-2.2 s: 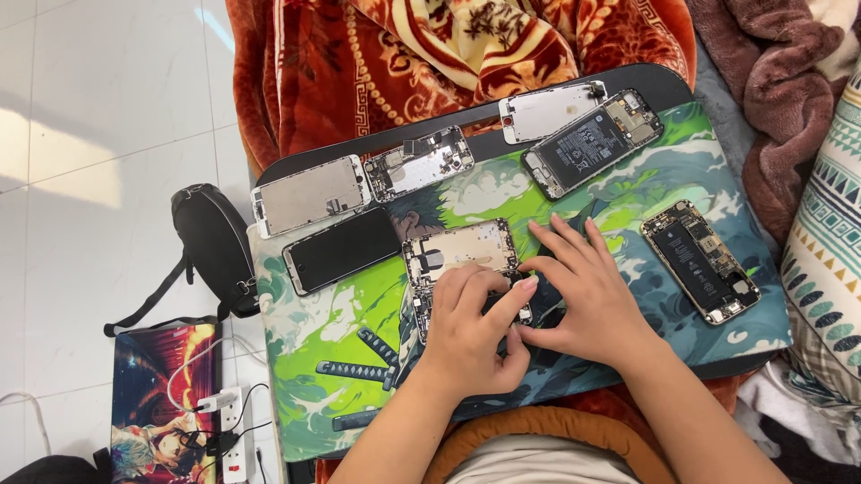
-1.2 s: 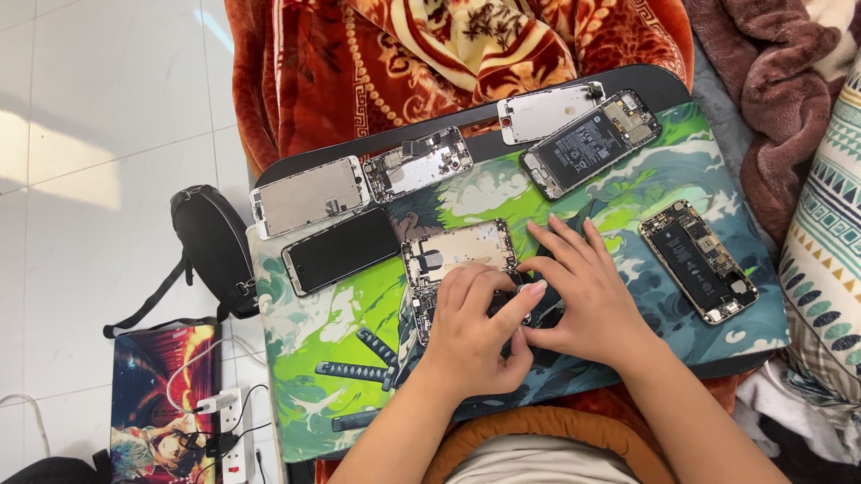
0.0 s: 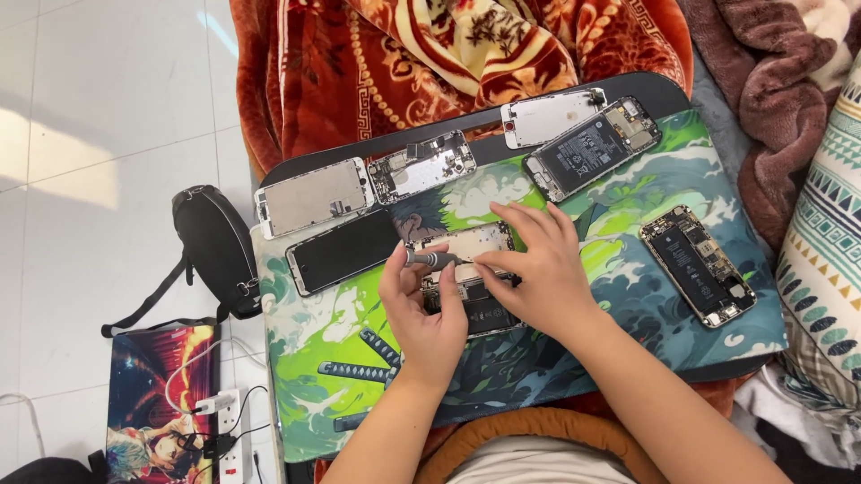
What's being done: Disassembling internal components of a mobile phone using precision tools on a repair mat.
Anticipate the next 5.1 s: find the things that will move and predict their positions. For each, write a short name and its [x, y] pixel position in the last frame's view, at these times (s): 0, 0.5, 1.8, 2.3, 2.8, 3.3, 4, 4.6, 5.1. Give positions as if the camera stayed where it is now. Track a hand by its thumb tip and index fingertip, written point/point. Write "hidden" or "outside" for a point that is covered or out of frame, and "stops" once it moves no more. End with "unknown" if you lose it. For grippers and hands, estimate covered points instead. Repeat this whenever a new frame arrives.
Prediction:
left hand: [451, 271]/[400, 247] [458, 273]/[414, 246] [523, 299]/[538, 269] [519, 313]/[548, 279] [516, 334]/[544, 298] [512, 337]/[536, 298] [509, 337]/[536, 293] [517, 341]/[543, 303] [514, 337]/[544, 298]
right hand: [482, 265]/[478, 263] [525, 285]/[522, 267] [525, 325]/[531, 273] [524, 326]/[528, 275] [530, 325]/[533, 280] stops

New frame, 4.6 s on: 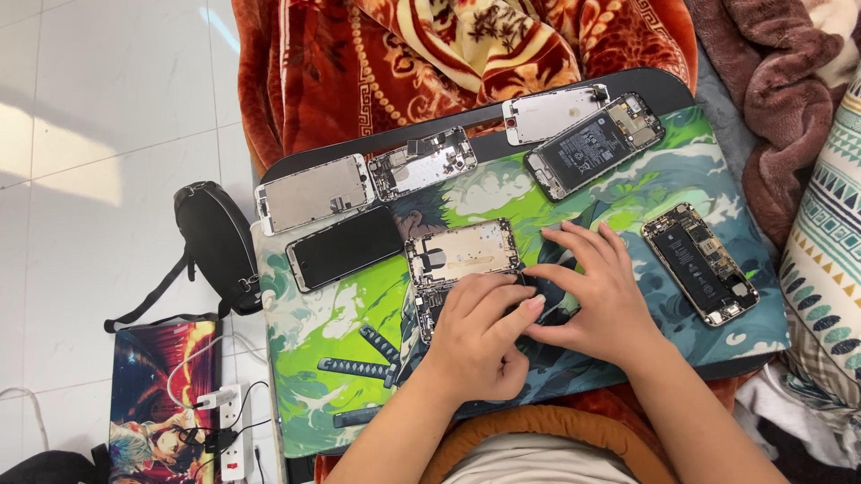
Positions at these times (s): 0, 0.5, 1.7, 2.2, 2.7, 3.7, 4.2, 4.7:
small grey precision screwdriver: hidden hidden [458, 271] [423, 262] [470, 275] hidden hidden hidden
left hand: [514, 339]/[539, 301] [511, 335]/[541, 296] [479, 281]/[438, 253] [442, 270]/[390, 249] [487, 283]/[459, 255] [520, 314]/[545, 276] [512, 337]/[540, 293] [517, 335]/[536, 291]
right hand: [530, 322]/[530, 278] [530, 324]/[529, 278] [508, 278]/[508, 280] [473, 251]/[469, 252] [530, 307]/[530, 272] [525, 323]/[531, 272] stops

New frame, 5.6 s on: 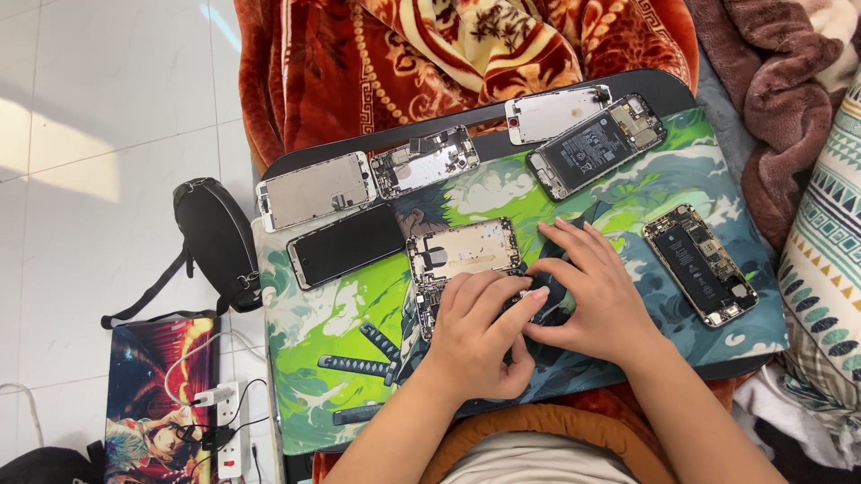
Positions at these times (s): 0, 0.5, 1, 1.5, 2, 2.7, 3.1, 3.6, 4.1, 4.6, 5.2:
small grey precision screwdriver: hidden hidden [496, 277] [478, 269] [436, 253] [518, 281] [520, 280] hidden hidden hidden hidden
left hand: [518, 336]/[544, 293] [527, 305]/[553, 277] [506, 289]/[484, 253] [495, 283]/[466, 247] [451, 264]/[403, 234] [527, 288]/[524, 264] [525, 288]/[526, 259] [525, 303]/[546, 271] [510, 322]/[554, 277] [511, 329]/[555, 276] [514, 328]/[550, 272]
right hand: [529, 319]/[533, 276] [527, 320]/[531, 268] [524, 304]/[526, 293] [515, 285]/[513, 281] [482, 255]/[478, 252] [527, 323]/[529, 269] stops

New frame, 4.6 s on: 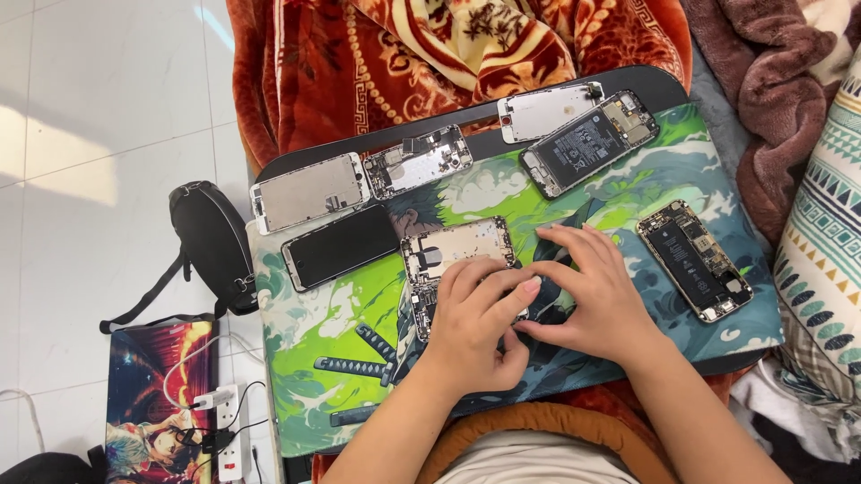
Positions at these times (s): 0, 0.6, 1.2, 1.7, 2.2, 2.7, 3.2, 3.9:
small grey precision screwdriver: hidden hidden hidden [497, 281] [438, 267] [439, 273] [505, 296] hidden
left hand: [506, 330]/[547, 277] [508, 329]/[542, 272] [517, 294]/[531, 260] [506, 287]/[490, 257] [452, 276]/[409, 257] [458, 281]/[420, 255] [512, 304]/[513, 270] [494, 345]/[523, 302]
right hand: [521, 323]/[525, 270] [522, 323]/[526, 271] [522, 322]/[527, 269] [520, 293]/[518, 282] [470, 257]/[467, 257] [515, 267]/[513, 266] [520, 328]/[520, 271] [514, 324]/[525, 274]

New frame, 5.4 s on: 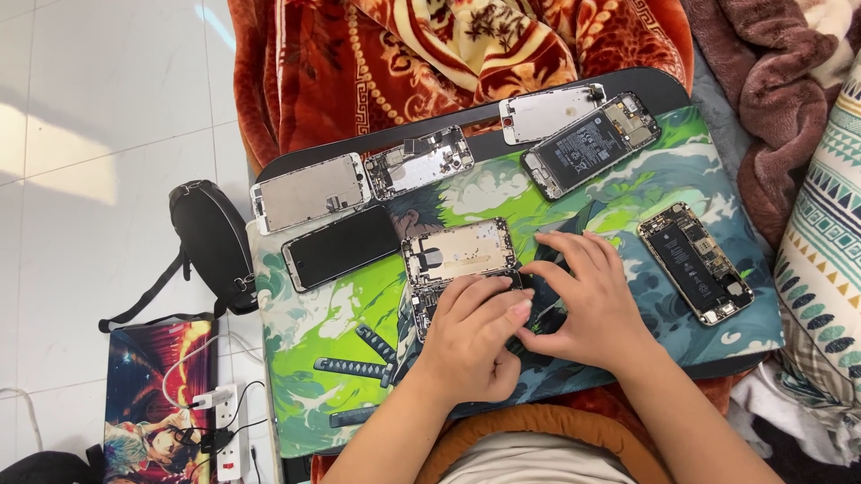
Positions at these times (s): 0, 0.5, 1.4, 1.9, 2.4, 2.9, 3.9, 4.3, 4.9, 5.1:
small grey precision screwdriver: hidden hidden hidden [497, 295] [455, 281] [399, 251] [441, 244] stops
left hand: [505, 340]/[529, 305] [504, 341]/[524, 314] [510, 338]/[529, 297] [510, 303]/[498, 271] [480, 286]/[435, 263] [417, 256]/[355, 235] [456, 252]/[430, 228] [456, 252]/[430, 229] [459, 253]/[422, 233] [460, 254]/[423, 233]
right hand: [522, 321]/[526, 271] [523, 322]/[525, 272] [521, 326]/[525, 272] [518, 333]/[522, 270] [504, 280]/[502, 280] [464, 253]/[464, 252] [500, 230]/[504, 238] [495, 236]/[499, 241] [480, 252]/[480, 249] [482, 248]/[481, 249]

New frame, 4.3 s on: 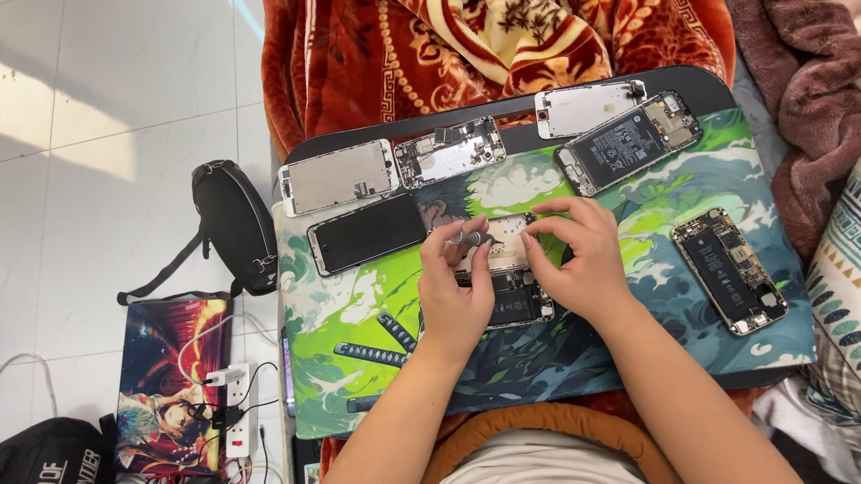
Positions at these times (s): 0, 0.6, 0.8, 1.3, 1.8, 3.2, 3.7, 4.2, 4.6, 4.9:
small grey precision screwdriver: [471, 238] [475, 241] [475, 241] [481, 245] [485, 250] [539, 277] [551, 272] hidden hidden hidden
left hand: [485, 247]/[462, 223] [488, 248]/[454, 225] [489, 249]/[455, 226] [495, 255]/[465, 227] [503, 261]/[472, 232] [544, 284]/[545, 257] [564, 277]/[567, 243] [558, 281]/[563, 251] [562, 281]/[563, 250] [570, 283]/[572, 256]
right hand: [525, 233]/[529, 239] [508, 249]/[508, 245] [510, 245]/[509, 246] [505, 250]/[503, 253] [535, 286]/[539, 246] [544, 324]/[552, 272] stops

